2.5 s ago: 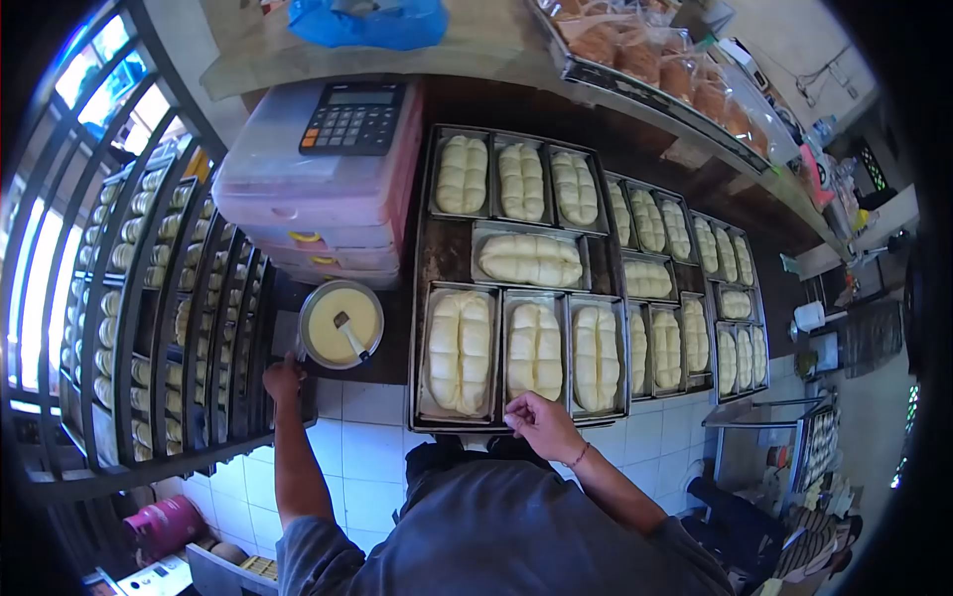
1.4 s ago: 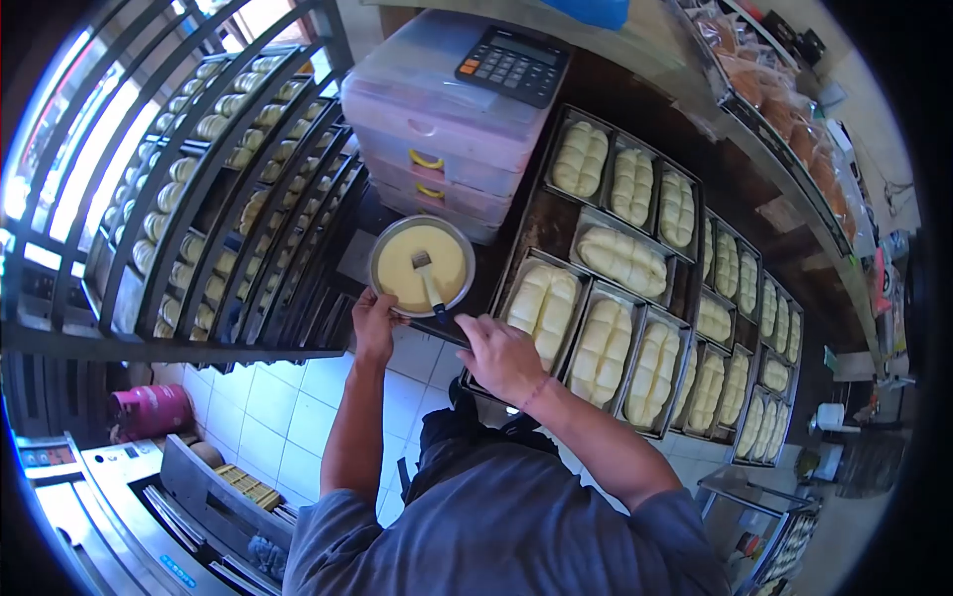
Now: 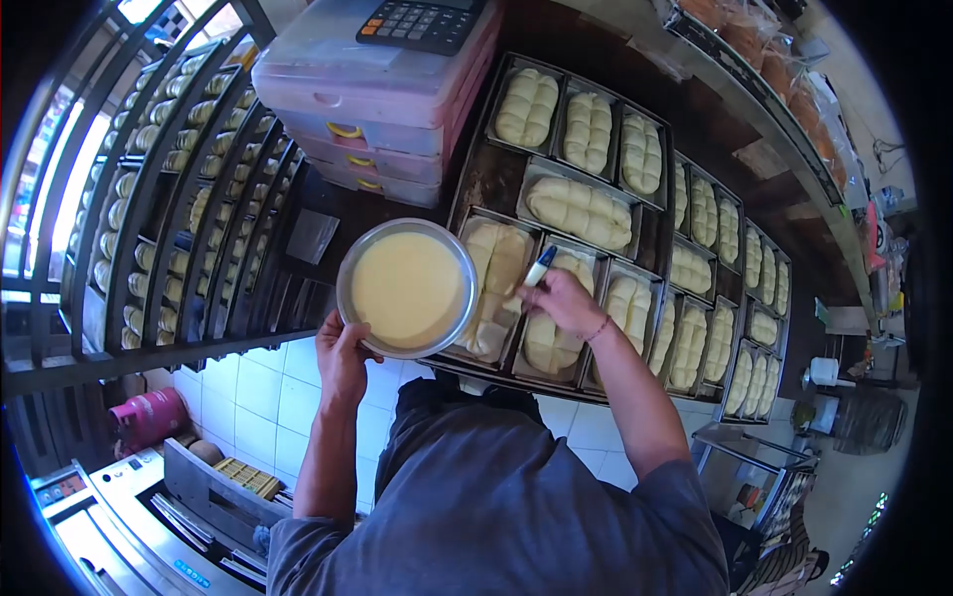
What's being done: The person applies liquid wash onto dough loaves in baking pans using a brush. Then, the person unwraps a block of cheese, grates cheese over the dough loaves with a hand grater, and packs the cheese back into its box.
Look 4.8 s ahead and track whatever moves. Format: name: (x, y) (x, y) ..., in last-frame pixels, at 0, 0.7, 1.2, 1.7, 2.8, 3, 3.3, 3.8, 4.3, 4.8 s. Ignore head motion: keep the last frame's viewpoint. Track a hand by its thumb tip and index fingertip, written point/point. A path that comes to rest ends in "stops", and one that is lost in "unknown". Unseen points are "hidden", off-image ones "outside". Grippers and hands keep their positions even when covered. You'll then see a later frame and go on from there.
round metal bowl of yellow wash: (407, 288) (379, 294) (407, 290) (477, 311) (496, 345) (510, 339) (560, 332) (577, 323) (568, 328) (574, 317)
white pastry brush with blue tip: (532, 277) (505, 228) (534, 267) (603, 260) (588, 305) (599, 392) (619, 294) (650, 318) (616, 404) (634, 378)
left hand: (363, 324)/(365, 312) (341, 332)/(340, 322) (363, 325)/(366, 317) (434, 349)/(435, 341) (467, 394)/(465, 386) (481, 387)/(480, 377) (532, 370)/(532, 364) (548, 361)/(548, 354) (541, 369)/(536, 356) (544, 354)/(544, 343)
right hand: (524, 280)/(522, 280) (500, 234)/(502, 229) (537, 265)/(537, 264) (625, 260)/(620, 258) (620, 316)/(620, 308) (627, 401)/(627, 394) (663, 315)/(663, 307) (688, 319)/(679, 317) (650, 400)/(644, 395) (667, 377)/(663, 369)

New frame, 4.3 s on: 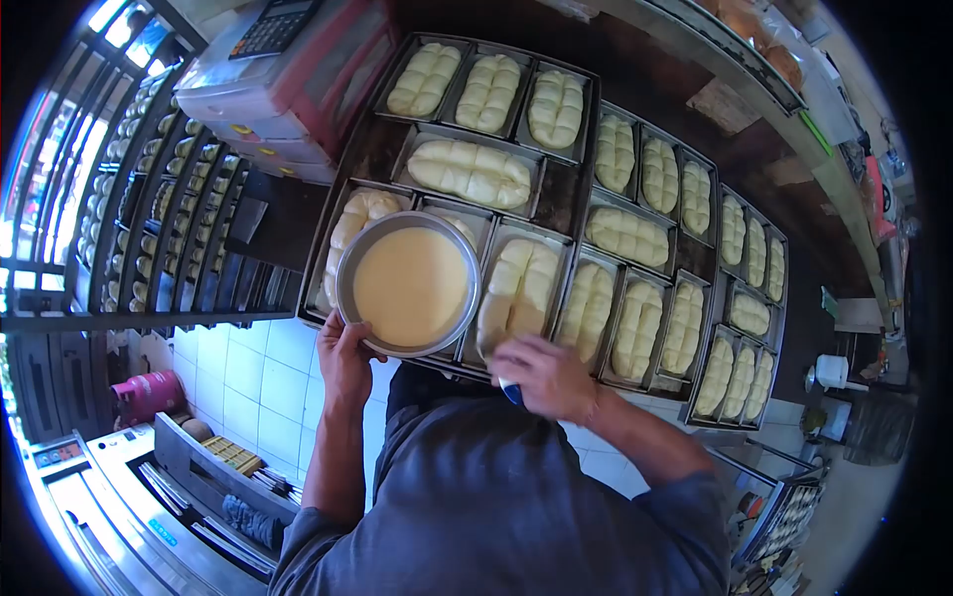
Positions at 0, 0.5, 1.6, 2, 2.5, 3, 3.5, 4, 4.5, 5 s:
round metal bowl of yellow wash: (408, 285) (413, 272) (339, 204) (333, 199) (339, 195) (385, 195) (446, 199) (435, 206) (434, 203) (424, 165)
white pastry brush with blue tip: (508, 384) (539, 354) (482, 146) (483, 169) (436, 177) (489, 169) (604, 111) (579, 109) (552, 75) (496, 107)
left hand: (364, 323)/(363, 311) (365, 307)/(366, 297) (292, 221)/(295, 218) (286, 216)/(289, 212) (295, 206)/(297, 204) (334, 214)/(340, 207) (396, 222)/(397, 213) (390, 236)/(389, 224) (393, 233)/(393, 225) (380, 191)/(383, 182)
right hand: (514, 376)/(500, 368) (552, 352)/(541, 341) (476, 139)/(479, 144) (482, 167)/(488, 167) (435, 177)/(445, 174) (497, 157)/(497, 161) (612, 101)/(607, 104) (574, 99)/(575, 93) (555, 75)/(549, 70) (491, 109)/(497, 110)

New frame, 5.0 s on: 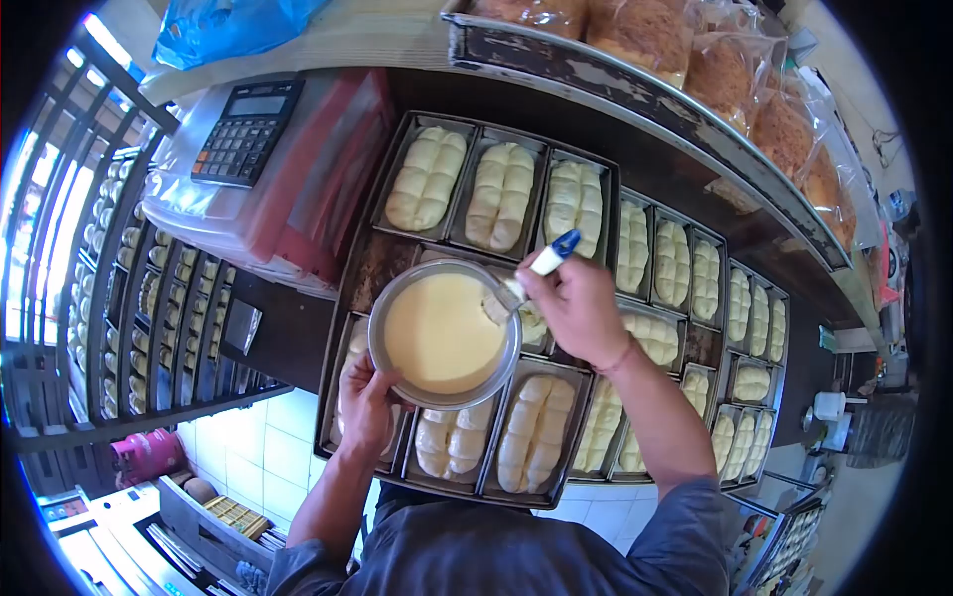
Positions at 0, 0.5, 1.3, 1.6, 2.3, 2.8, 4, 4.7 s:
round metal bowl of yellow wash: (444, 334) (423, 322) (376, 328) (361, 322) (357, 318) (343, 329) (429, 387) (617, 382)
white pastry brush with blue tip: (529, 274) (550, 205) (512, 126) (461, 224) (466, 189) (411, 200) (520, 366) (685, 275)
left hand: (398, 368)/(400, 356) (373, 350)/(374, 346) (331, 358)/(330, 354) (318, 351)/(318, 347) (315, 348)/(316, 343) (302, 355)/(304, 355) (375, 408)/(377, 402) (581, 420)/(581, 410)
right hand: (524, 280)/(529, 274) (558, 192)/(553, 199) (510, 137)/(507, 132) (467, 229)/(453, 222) (473, 173)/(470, 178) (403, 206)/(402, 198) (512, 368)/(519, 358) (697, 267)/(689, 267)

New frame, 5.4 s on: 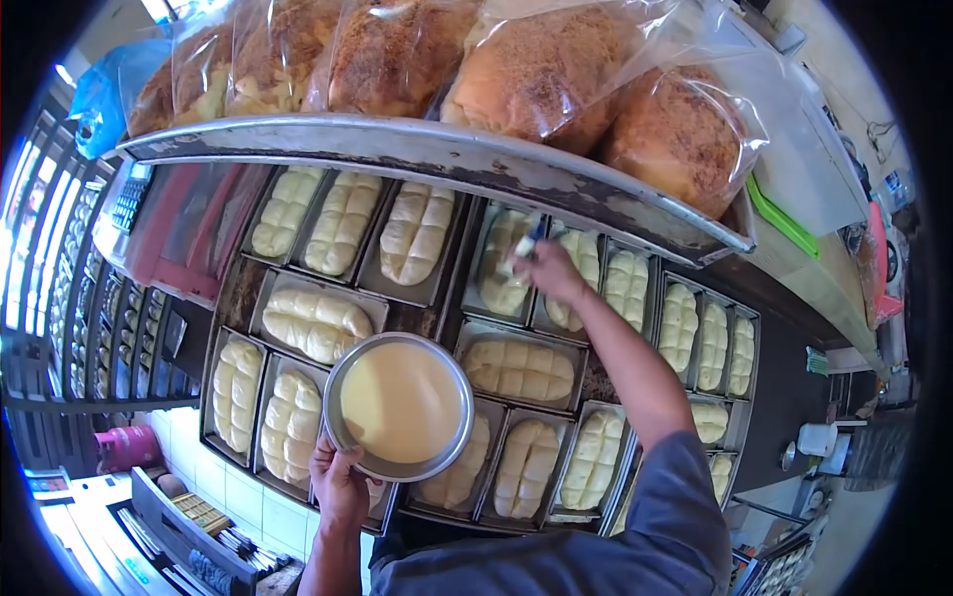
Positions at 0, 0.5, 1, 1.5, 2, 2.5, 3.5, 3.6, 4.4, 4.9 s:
round metal bowl of yellow wash: (398, 407) (383, 415) (453, 428) (528, 415) (504, 418) (497, 424) (584, 396) (584, 398) (561, 415) (521, 430)
white pastry brush with blue tip: (524, 247) (500, 340) (545, 384) (623, 307) (601, 312) (578, 271) (682, 333) (679, 320) (657, 241) (671, 388)
left hand: (354, 453)/(353, 435) (338, 452)/(339, 437) (402, 455)/(404, 452) (482, 451)/(483, 440) (462, 458)/(461, 444) (455, 465)/(455, 453) (544, 424)/(543, 423) (545, 427)/(544, 426) (523, 452)/(525, 440) (476, 466)/(475, 460)
right hand: (516, 261)/(511, 255) (508, 343)/(493, 329) (540, 390)/(544, 380) (632, 299)/(625, 297) (608, 309)/(599, 301) (582, 270)/(569, 264) (696, 326)/(687, 327) (689, 310)/(681, 311) (654, 247)/(650, 245) (660, 395)/(659, 390)

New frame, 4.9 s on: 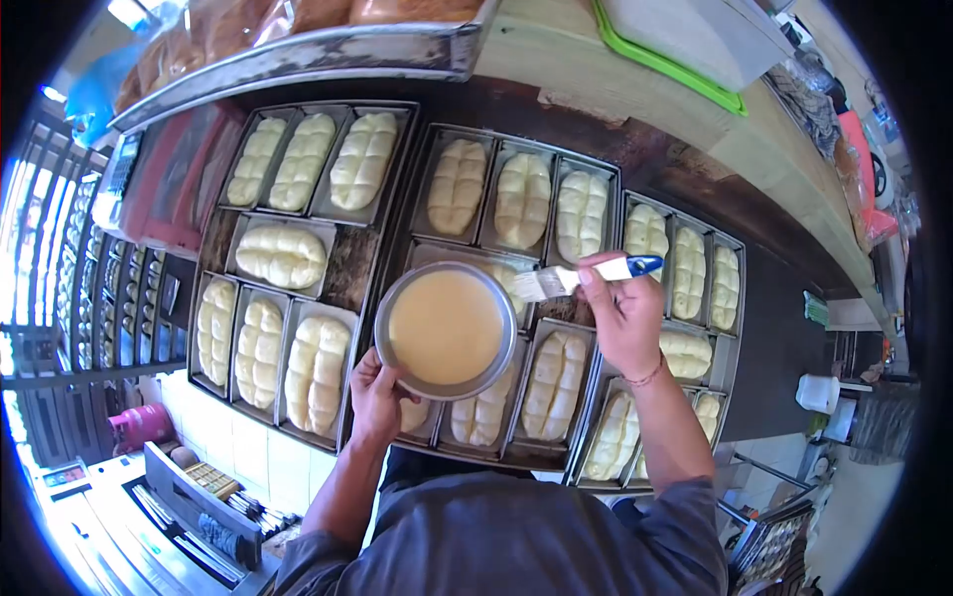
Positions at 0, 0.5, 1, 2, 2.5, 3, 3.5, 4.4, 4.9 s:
round metal bowl of yellow wash: (445, 331) (382, 345) (324, 348) (322, 350) (401, 396) (485, 423) (467, 436) (425, 459) (400, 468)
white pastry brush with blue tip: (587, 274) (508, 322) (501, 286) (444, 344) (496, 383) (596, 409) (557, 464) (485, 450) (512, 410)
left hand: (400, 366)/(400, 360) (336, 366)/(339, 359) (278, 369)/(284, 355) (278, 371)/(283, 361) (353, 416)/(356, 409) (441, 455)/(440, 450) (430, 473)/(430, 466) (394, 493)/(393, 489) (376, 503)/(376, 499)
right hand: (573, 281)/(573, 276) (525, 313)/(522, 316) (503, 286)/(502, 290) (434, 347)/(444, 339) (491, 384)/(495, 379) (606, 393)/(601, 394) (556, 453)/(555, 447) (493, 454)/(495, 445) (523, 398)/(518, 395)

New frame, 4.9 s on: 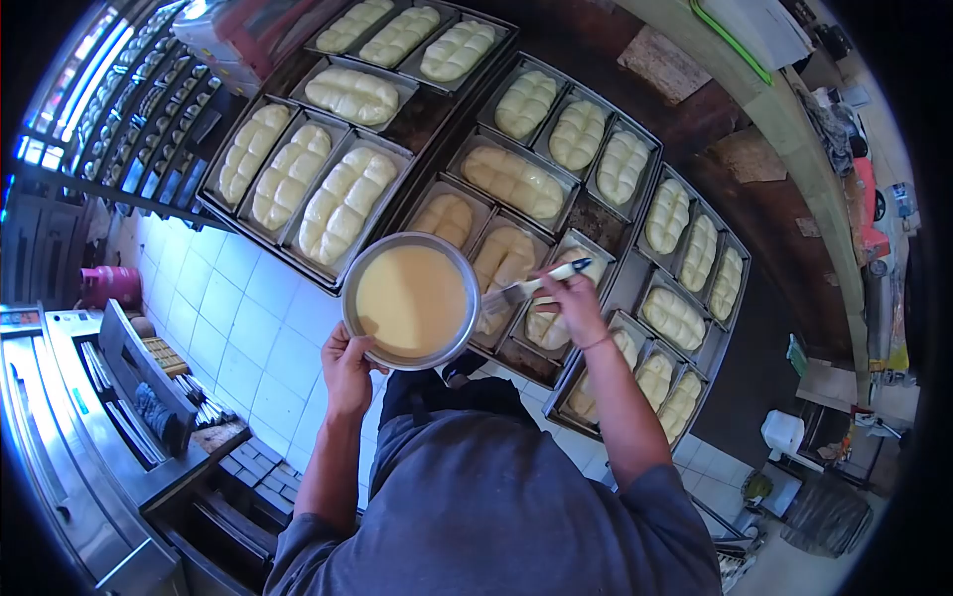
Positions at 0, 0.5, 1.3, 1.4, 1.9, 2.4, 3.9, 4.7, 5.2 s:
round metal bowl of yellow wash: (411, 301) (393, 305) (384, 300) (383, 300) (349, 301) (313, 282) (571, 308) (629, 313) (625, 310)
white pastry brush with blue tip: (536, 283) (465, 331) (524, 291) (491, 262) (476, 239) (401, 277) (666, 343) (678, 325) (699, 344)
left hand: (368, 337)/(369, 332) (355, 347)/(355, 342) (345, 342)/(343, 339) (342, 341)/(341, 338) (313, 341)/(311, 338) (276, 322)/(278, 316) (524, 315)/(527, 310) (594, 321)/(602, 312) (588, 310)/(595, 303)
right hand: (551, 271)/(544, 271) (481, 341)/(470, 335) (520, 294)/(523, 287) (490, 260)/(488, 257) (486, 222)/(481, 228) (407, 269)/(404, 271) (680, 340)/(675, 337) (680, 326)/(683, 322) (694, 355)/(699, 348)

